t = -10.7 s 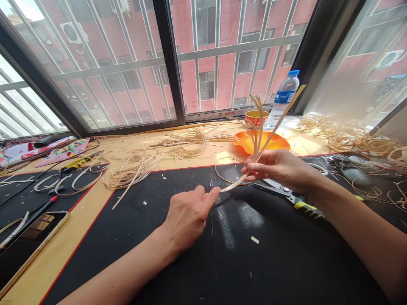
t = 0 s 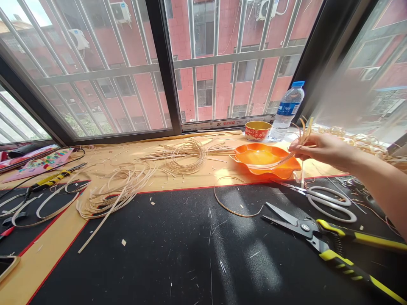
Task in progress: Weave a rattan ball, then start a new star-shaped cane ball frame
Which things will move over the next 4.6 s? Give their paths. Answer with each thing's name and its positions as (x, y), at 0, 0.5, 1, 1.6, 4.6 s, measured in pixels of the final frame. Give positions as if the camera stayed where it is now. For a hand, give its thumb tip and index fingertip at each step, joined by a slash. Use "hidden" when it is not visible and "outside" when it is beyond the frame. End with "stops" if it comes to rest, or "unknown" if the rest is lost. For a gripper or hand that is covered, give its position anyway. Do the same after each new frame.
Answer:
bunch of flat cane strips: hidden (294, 153) (295, 152) (283, 163) hidden

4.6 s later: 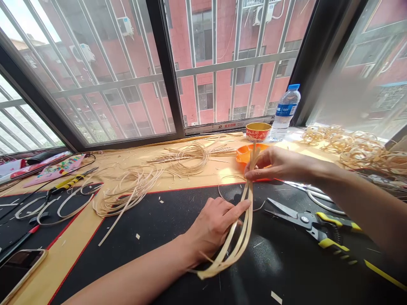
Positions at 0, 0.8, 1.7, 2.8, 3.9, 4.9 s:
bunch of flat cane strips: hidden (247, 210) (233, 186) (287, 153) (294, 138) (305, 138)
left hand: (238, 220)/(249, 203) (223, 207)/(233, 207) (220, 201)/(222, 183) (224, 205)/(229, 187) (221, 207)/(228, 187) (222, 206)/(229, 187)

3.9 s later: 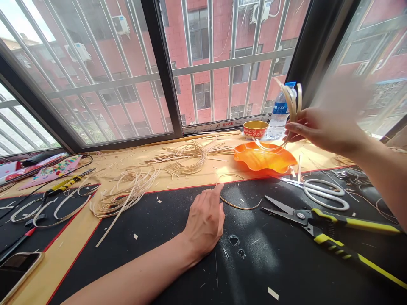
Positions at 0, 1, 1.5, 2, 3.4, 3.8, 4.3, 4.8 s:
bunch of flat cane strips: (289, 136) (300, 136) (312, 137) (326, 139) (205, 213) (199, 233) (211, 239) (213, 246)
left hand: (219, 206)/(225, 186) (219, 205)/(225, 186) (220, 205)/(226, 186) (220, 205)/(226, 187) (206, 206)/(210, 226) (212, 217)/(203, 223) (225, 227)/(215, 231) (229, 238)/(219, 242)

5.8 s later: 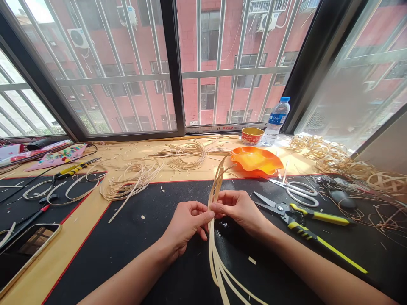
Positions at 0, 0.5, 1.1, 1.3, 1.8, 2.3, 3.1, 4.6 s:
bunch of flat cane strips: (212, 220) (212, 220) (213, 221) (212, 221) (214, 221) (213, 220) (211, 223) (202, 203)
left hand: (220, 213)/(212, 216) (222, 213)/(212, 217) (220, 213)/(212, 218) (220, 214)/(211, 219) (223, 217)/(212, 221) (223, 216)/(213, 223) (222, 214)/(213, 220) (208, 192)/(208, 196)
right hand: (209, 211)/(214, 209) (210, 211)/(213, 211) (209, 212)/(213, 211) (209, 213)/(214, 211) (210, 212)/(212, 212) (210, 207)/(210, 205) (210, 205)/(217, 211) (224, 186)/(225, 190)

